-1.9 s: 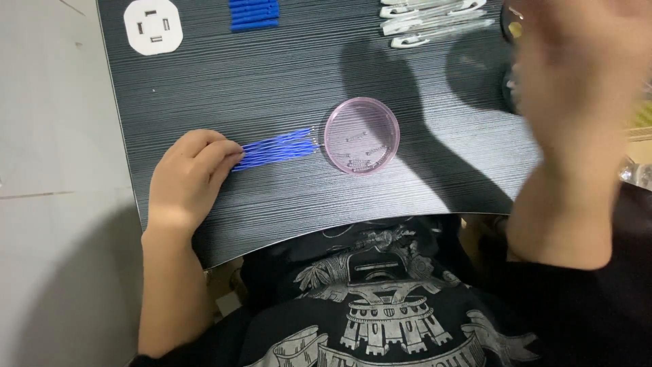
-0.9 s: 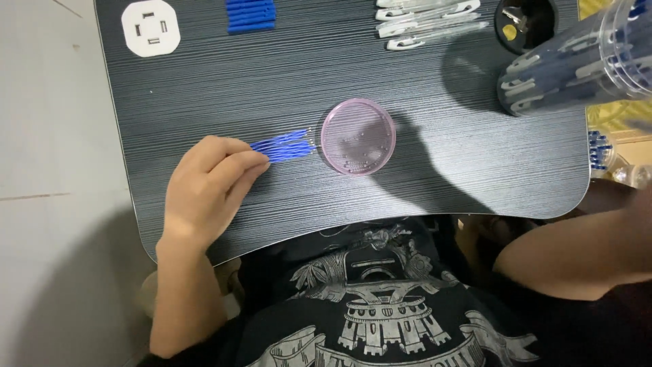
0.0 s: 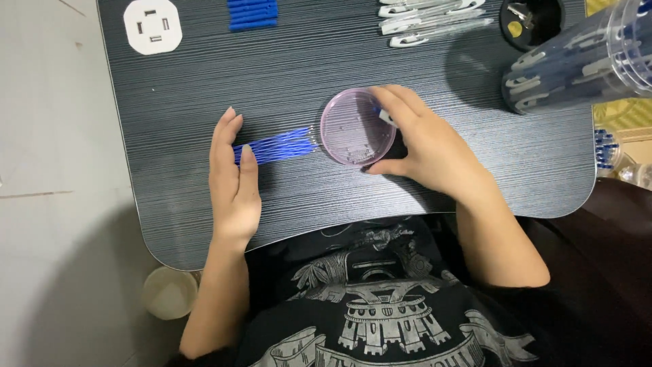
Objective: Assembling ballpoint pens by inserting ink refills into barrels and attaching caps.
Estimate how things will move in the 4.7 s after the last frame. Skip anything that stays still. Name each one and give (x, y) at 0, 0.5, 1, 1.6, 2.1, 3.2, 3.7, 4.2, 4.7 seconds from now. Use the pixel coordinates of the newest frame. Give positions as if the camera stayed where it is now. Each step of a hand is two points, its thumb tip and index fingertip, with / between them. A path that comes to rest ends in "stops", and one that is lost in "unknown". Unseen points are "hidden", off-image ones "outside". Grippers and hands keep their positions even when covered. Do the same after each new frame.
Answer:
round pink plastic dish: (358, 127) (353, 133) (358, 131) (352, 142) (351, 147) (354, 142) (353, 143) (354, 147) (354, 150)
clear pen barrel with white clip: (387, 117) (371, 118) hidden hidden hidden hidden hidden hidden hidden
left hand: (245, 150)/(240, 118) (247, 145)/(242, 112) (291, 154)/(283, 135) (288, 154)/(285, 143) stops
right hand: (370, 176)/(370, 92) (353, 180)/(359, 96) (354, 177)/(362, 93) (349, 189)/(352, 108) (351, 192)/(352, 111) (358, 186)/(354, 102) (356, 189)/(355, 105) (357, 191)/(357, 109) (356, 195)/(355, 114)

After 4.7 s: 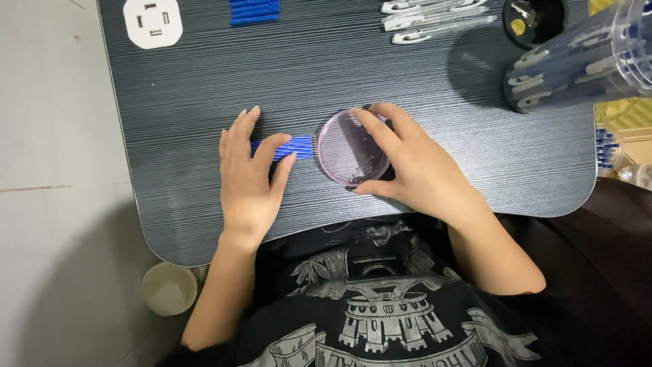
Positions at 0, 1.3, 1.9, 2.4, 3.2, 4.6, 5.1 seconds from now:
clear pen barrel with white clip: hidden (360, 204) hidden hidden hidden (353, 179) (349, 183)
blue pen plunger: hidden hidden (349, 176) (319, 158) (256, 41) (258, 29) (258, 29)
left hand: (289, 152)/(287, 139) (341, 201)/(343, 196) (292, 170)/(297, 171) (280, 155)/(283, 154) (247, 41)/(243, 38) (337, 186)/(335, 174) (335, 190)/(334, 179)
right hand: (356, 192)/(356, 110) (368, 208)/(350, 182) (398, 188)/(362, 170) (402, 183)/(371, 163) (413, 171)/(380, 154) (380, 165)/(365, 167) (384, 162)/(365, 168)

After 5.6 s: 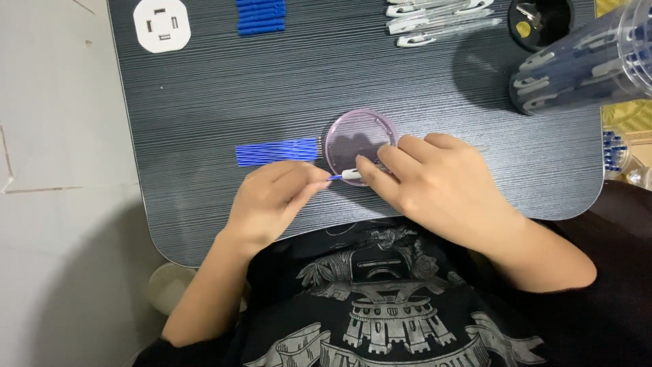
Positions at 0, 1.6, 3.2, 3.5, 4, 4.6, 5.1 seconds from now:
clear pen barrel with white clip: (354, 174) (432, 46) (443, 41) stops
blue ink refill: (335, 177) hidden hidden hidden hidden (389, 145) (376, 150)
clear pen barrel with white clip: hidden hidden hidden (438, 175) (416, 178) (486, 130) (474, 132)
blue pen plunger: hidden hidden hidden (354, 201) (311, 174) (269, 148) (266, 65)
left hand: (320, 184)/(323, 179) (239, 157)/(237, 154) (317, 193)/(324, 170) (363, 210)/(363, 192) (340, 180)/(347, 188) (241, 150)/(245, 150) (247, 69)/(241, 69)
right hand: (387, 161)/(370, 161) (453, 58)/(462, 37) outside/(636, 138) (500, 157)/(477, 154) (457, 174)/(436, 178) (533, 109)/(505, 121) (514, 109)/(492, 123)

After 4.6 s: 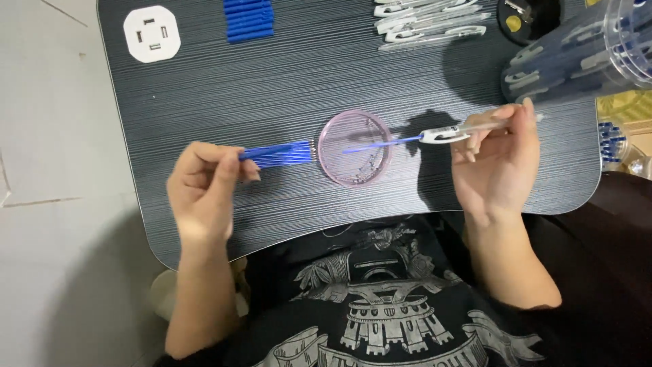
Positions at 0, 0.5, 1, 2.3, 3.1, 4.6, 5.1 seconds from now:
blue ink refill: (382, 145) (369, 150) (366, 155) hidden (272, 126) hidden hidden
clear pen barrel with white clip: (479, 127) (467, 130) (464, 132) (426, 139) hidden hidden hidden
blue pen plunger: (260, 153) (256, 69) (252, 39) stops
left hand: (233, 155)/(237, 155) (238, 74)/(232, 73) (234, 38)/(227, 41) (246, 150)/(250, 146) (249, 149)/(255, 139) (251, 145)/(271, 133) (259, 155)/(281, 146)
right hand: (527, 104)/(497, 117) (507, 105)/(485, 120) (501, 108)/(479, 124) (462, 125)/(430, 131) (465, 10)/outside unknown

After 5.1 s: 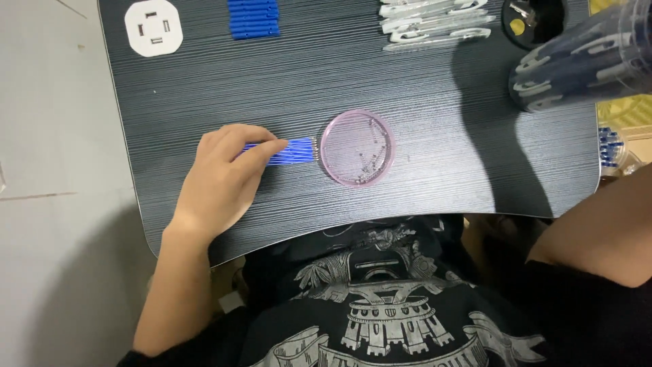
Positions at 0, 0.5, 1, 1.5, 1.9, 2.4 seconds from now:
clear pen barrel with white clip: hidden (518, 118) (401, 149) (395, 164) (481, 116) (465, 114)
blue pen plunger with attached refill: hidden (441, 122) (338, 165) (320, 170) (287, 153) (279, 155)
left hand: (262, 153)/(284, 144) (315, 180)/(309, 180) (326, 175)/(328, 165) (309, 169)/(311, 179) (209, 166)/(214, 175) (199, 169)/(204, 177)

